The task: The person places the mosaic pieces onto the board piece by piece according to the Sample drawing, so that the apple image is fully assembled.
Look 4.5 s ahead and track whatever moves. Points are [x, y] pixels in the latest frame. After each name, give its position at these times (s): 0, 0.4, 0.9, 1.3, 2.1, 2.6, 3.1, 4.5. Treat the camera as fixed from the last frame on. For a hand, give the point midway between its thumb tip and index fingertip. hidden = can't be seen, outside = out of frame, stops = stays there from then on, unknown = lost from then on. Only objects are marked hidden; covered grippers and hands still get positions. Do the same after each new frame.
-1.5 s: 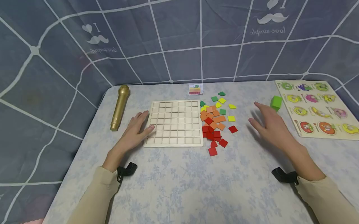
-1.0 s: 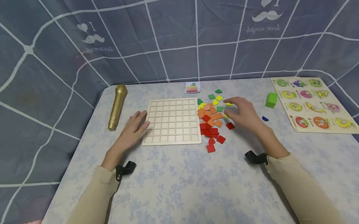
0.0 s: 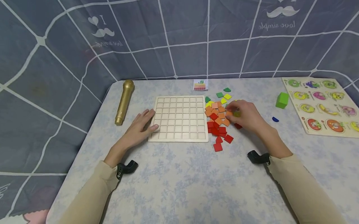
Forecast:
orange square tile: [223, 115] [217, 115] [194, 119] [193, 122] stops
orange square tile: [215, 106] [215, 106] [215, 106] [215, 106] [215, 106] [215, 106] [215, 107] [189, 120]
right hand: [224, 114] [213, 115] [191, 120] [189, 123] [208, 107] [212, 105] [213, 106] [186, 121]

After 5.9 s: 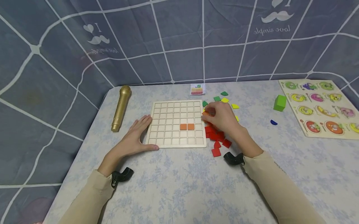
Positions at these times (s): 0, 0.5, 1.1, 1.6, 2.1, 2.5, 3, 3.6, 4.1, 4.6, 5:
orange square tile: [205, 114] [205, 114] [196, 118] [190, 120] stops
orange square tile: [216, 108] [216, 108] [216, 108] [216, 108] [216, 108] [216, 108] [215, 108] [215, 108] [211, 105] [192, 112] [184, 117]
right hand: [202, 114] [202, 116] [193, 119] [185, 120] [187, 121] [197, 111] [213, 107] [212, 107] [207, 104] [187, 113] [178, 120]

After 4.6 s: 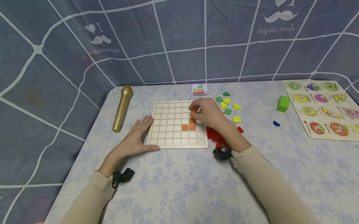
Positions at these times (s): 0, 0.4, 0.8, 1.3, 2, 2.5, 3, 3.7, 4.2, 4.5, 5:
orange square tile: [194, 113] [185, 118] [184, 121] stops
orange square tile: hidden hidden hidden hidden hidden [208, 116] [206, 115] [197, 116] [183, 125] [178, 127] [177, 129]
right hand: [188, 113] [180, 121] [178, 122] [179, 122] [201, 109] [207, 116] [206, 117] [195, 117] [181, 126] [177, 128] [176, 129]

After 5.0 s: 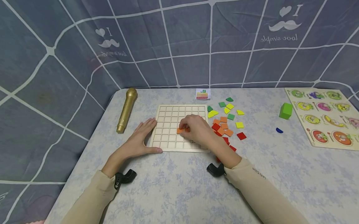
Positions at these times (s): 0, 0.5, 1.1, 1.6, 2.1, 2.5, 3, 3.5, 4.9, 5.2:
red square tile: [216, 127] [216, 127] [216, 127] [215, 126] [213, 125] [205, 125] [198, 136] [195, 137] stops
right hand: [179, 132] [186, 126] [209, 117] [213, 126] [210, 127] [203, 128] [194, 137] [191, 137] [215, 142] [216, 142]

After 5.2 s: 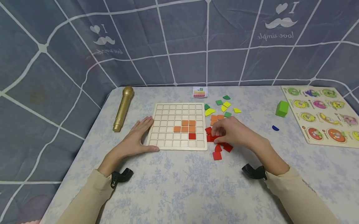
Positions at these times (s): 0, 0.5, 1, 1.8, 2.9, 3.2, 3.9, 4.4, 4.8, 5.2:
red square tile: [215, 136] [205, 130] [185, 134] stops
red quarter-circle tile: hidden hidden hidden hidden [216, 133] [216, 133] [217, 133] [210, 131] [196, 135] [192, 141]
right hand: [213, 141] [200, 134] [184, 133] [183, 135] [214, 133] [214, 135] [214, 134] [206, 132] [194, 137] [190, 141]

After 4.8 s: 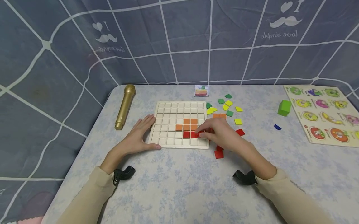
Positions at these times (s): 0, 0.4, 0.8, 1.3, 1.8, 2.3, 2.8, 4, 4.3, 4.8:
red quarter-circle tile: [199, 134] [194, 140] stops
red square tile: hidden hidden hidden hidden [210, 129] [210, 130] [207, 130] [186, 140] stops
right hand: [196, 136] [192, 139] [192, 140] [195, 138] [210, 129] [208, 131] [206, 131] [184, 140] [185, 140] [206, 131]

